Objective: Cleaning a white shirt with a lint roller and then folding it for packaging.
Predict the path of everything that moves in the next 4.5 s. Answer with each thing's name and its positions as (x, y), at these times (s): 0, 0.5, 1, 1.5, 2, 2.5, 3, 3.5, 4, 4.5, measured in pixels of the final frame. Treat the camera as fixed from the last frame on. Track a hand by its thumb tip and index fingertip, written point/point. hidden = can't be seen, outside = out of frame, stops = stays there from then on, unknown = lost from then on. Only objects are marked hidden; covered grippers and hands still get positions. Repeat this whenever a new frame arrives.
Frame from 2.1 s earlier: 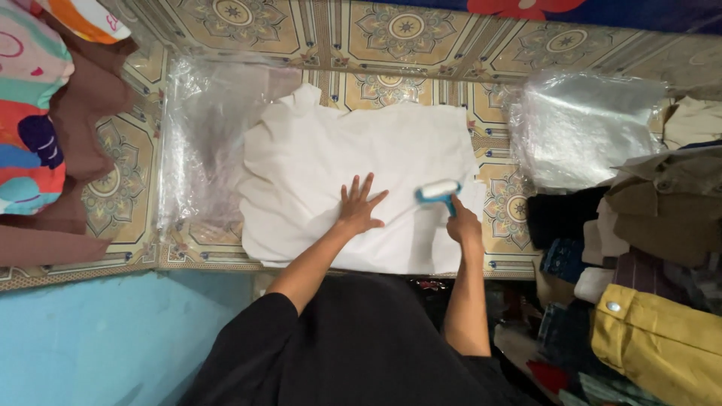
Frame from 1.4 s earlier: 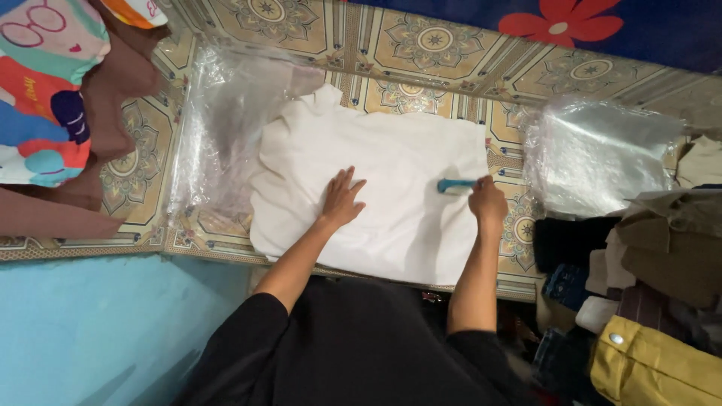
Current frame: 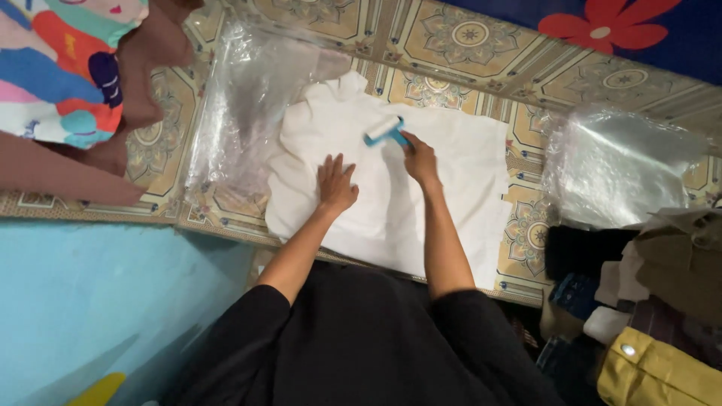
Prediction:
blue-handled lint roller: (388, 133) (396, 165) (337, 164) (306, 159) (372, 133) (364, 138) (378, 152) (399, 163) (332, 123) (433, 155)
left hand: (355, 185)/(354, 165) (309, 167)/(292, 144) (278, 162)/(265, 143) (266, 155)/(263, 150) (291, 142)/(278, 121) (306, 124)/(290, 123) (333, 117)/(318, 118) (324, 97)/(319, 71) (329, 172)/(311, 147) (343, 176)/(335, 154)
right hand: (406, 146)/(402, 132) (417, 166)/(406, 156) (369, 165)/(355, 154) (343, 166)/(328, 151) (403, 145)/(392, 130) (386, 165)/(384, 144) (400, 175)/(394, 153) (430, 182)/(418, 162) (360, 148)/(351, 125) (457, 169)/(447, 151)

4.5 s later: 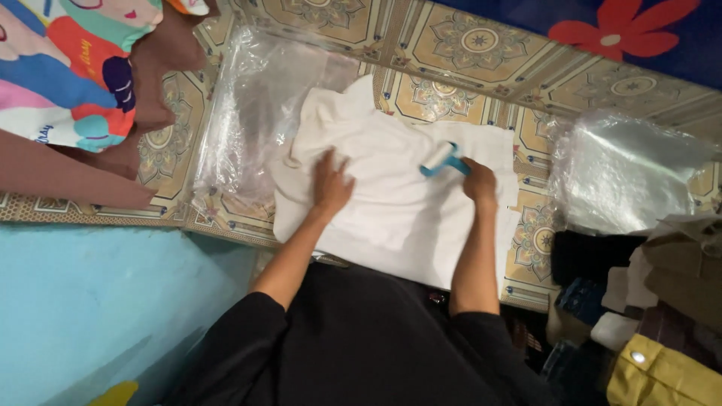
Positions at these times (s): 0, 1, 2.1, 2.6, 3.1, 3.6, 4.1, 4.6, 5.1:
white shirt: (395, 192) (395, 192) (406, 191) (401, 197) (398, 207) (396, 212) (396, 212) (393, 213) (400, 212)
blue-handled lint roller: (444, 160) (420, 219) (426, 217) (426, 217) (421, 218) (481, 198) (401, 172) (438, 197) (417, 181)
left hand: (355, 180)/(347, 158) (385, 196)/(392, 181) (382, 133)/(392, 113) (386, 149)/(387, 145) (375, 191)/(379, 188) (374, 194)/(378, 191) (370, 199)/(374, 186) (372, 168)/(366, 147) (342, 182)/(342, 184)
right hand: (467, 174)/(458, 156) (446, 233)/(433, 218) (477, 151)/(484, 124) (495, 187)/(494, 179) (436, 242)/(434, 220) (501, 218)/(500, 204) (422, 192)/(418, 174) (461, 210)/(451, 195) (432, 197)/(433, 179)

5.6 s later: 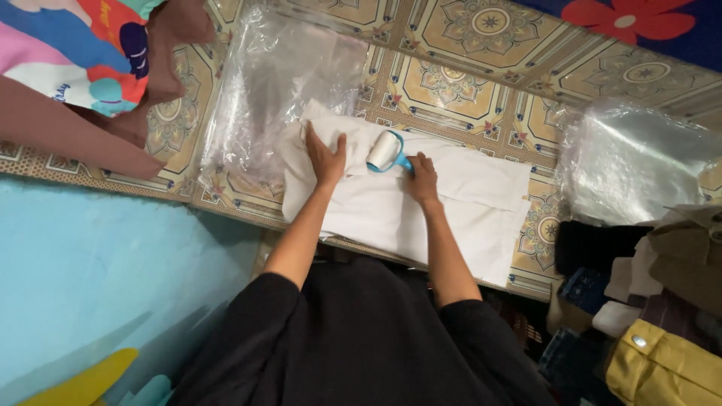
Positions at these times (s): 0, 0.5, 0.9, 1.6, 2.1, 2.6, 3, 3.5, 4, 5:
blue-handled lint roller: (390, 155) (383, 136) (348, 147) (405, 153) (370, 134) (320, 121) (366, 164) (405, 177) (439, 160) (456, 157)
left hand: (342, 136)/(309, 122) (328, 119)/(321, 122) (328, 111)/(312, 117) (307, 114)/(298, 96) (330, 170)/(323, 153) (343, 190)/(347, 182) (284, 151)/(290, 147) (320, 161)/(326, 152) (377, 186)/(382, 163) (380, 157)/(381, 149)
right hand: (411, 172)/(408, 157) (375, 159)/(386, 154) (350, 176)/(357, 165) (421, 164)/(418, 151) (397, 151)/(382, 133) (349, 140)/(333, 118) (394, 164)/(371, 154) (436, 187)/(419, 172) (459, 183)/(457, 164) (461, 183)/(467, 174)

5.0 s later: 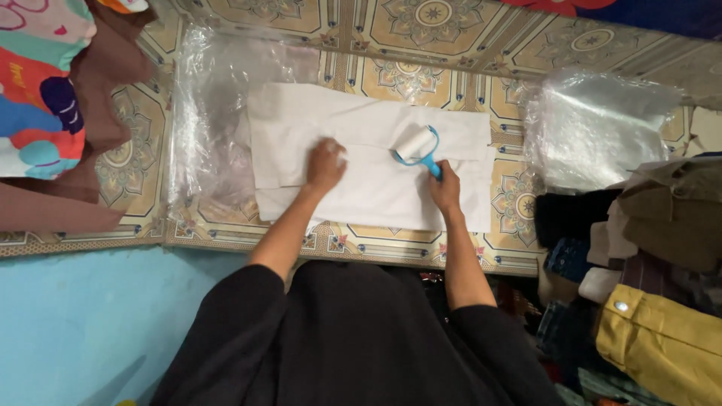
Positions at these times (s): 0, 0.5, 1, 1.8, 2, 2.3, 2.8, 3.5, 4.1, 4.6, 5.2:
white shirt: (370, 160) (373, 161) (375, 163) (373, 152) (373, 152) (373, 152) (370, 150) (385, 155) stops
blue-handled lint roller: (420, 151) (448, 202) (467, 203) (458, 182) (476, 176) (417, 186) (408, 173) (435, 159) (331, 166) (371, 158) (369, 166)
left hand: (346, 162)/(345, 154) (344, 215)/(350, 206) (316, 204)/(323, 192) (366, 188)/(369, 168) (364, 188)/(368, 168) (352, 188)/(362, 169) (321, 159)/(317, 156) (310, 174)/(295, 148) (285, 153)/(285, 147) (301, 177)/(294, 172) (302, 174)/(292, 171)
right hand: (431, 174)/(434, 165) (459, 231)/(465, 216) (479, 222)/(482, 217) (443, 175)/(438, 178) (469, 170)/(460, 172) (415, 180)/(407, 178) (424, 188)/(421, 176) (450, 182)/(446, 166) (360, 177)/(347, 163) (393, 169)/(386, 158) (394, 177)/(385, 164)

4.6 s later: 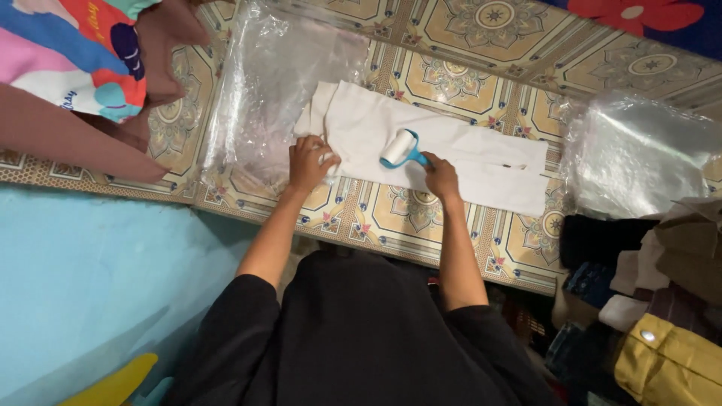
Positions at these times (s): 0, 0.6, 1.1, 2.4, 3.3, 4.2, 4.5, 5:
white shirt: (420, 151) (421, 151) (420, 151) (420, 151) (420, 151) (420, 151) (420, 148) (393, 140)
blue-handled lint roller: (404, 151) (403, 158) (354, 150) (362, 145) (321, 104) (438, 211) stops
left hand: (335, 158)/(329, 152) (335, 156)/(327, 151) (317, 146)/(311, 136) (310, 163)/(317, 165) (350, 177)/(350, 158) (398, 178)/(398, 157) (397, 180)/(399, 158) (413, 155)/(407, 155)
right hand: (426, 164)/(421, 152) (428, 170)/(421, 157) (380, 155)/(369, 142) (383, 140)/(373, 134) (351, 126)/(337, 105) (467, 210)/(486, 199) (523, 191)/(524, 199) (438, 184)/(439, 170)

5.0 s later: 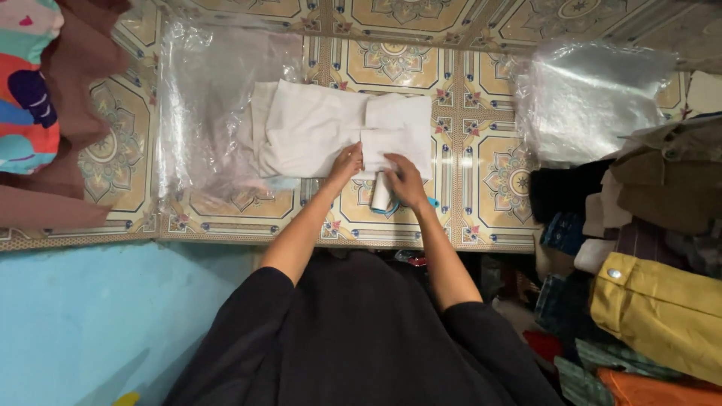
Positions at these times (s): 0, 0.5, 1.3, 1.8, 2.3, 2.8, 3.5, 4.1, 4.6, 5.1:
white shirt: (342, 132) (337, 132) (337, 132) (337, 132) (337, 132) (337, 132) (337, 133) (342, 137) (386, 135) (374, 163)
blue-handled lint roller: (390, 195) (394, 194) (374, 151) (438, 129) (392, 113) (396, 149) (455, 154) (461, 156) stops
left hand: (361, 144)/(358, 144) (364, 158)/(355, 140) (348, 158)/(345, 152) (371, 182)/(369, 162) (363, 178)/(368, 163) (352, 172)/(359, 164) (296, 159)/(253, 172) (306, 142)/(299, 140) (376, 165)/(378, 151) (384, 201)/(390, 180)
right hand: (388, 168)/(387, 153) (398, 210)/(402, 175) (400, 154)/(386, 141) (454, 136)/(450, 124) (416, 116)/(407, 106) (418, 151)/(407, 142) (445, 164)/(461, 145) (312, 180)/(315, 144) (397, 167)/(397, 171) (446, 152)/(461, 138)

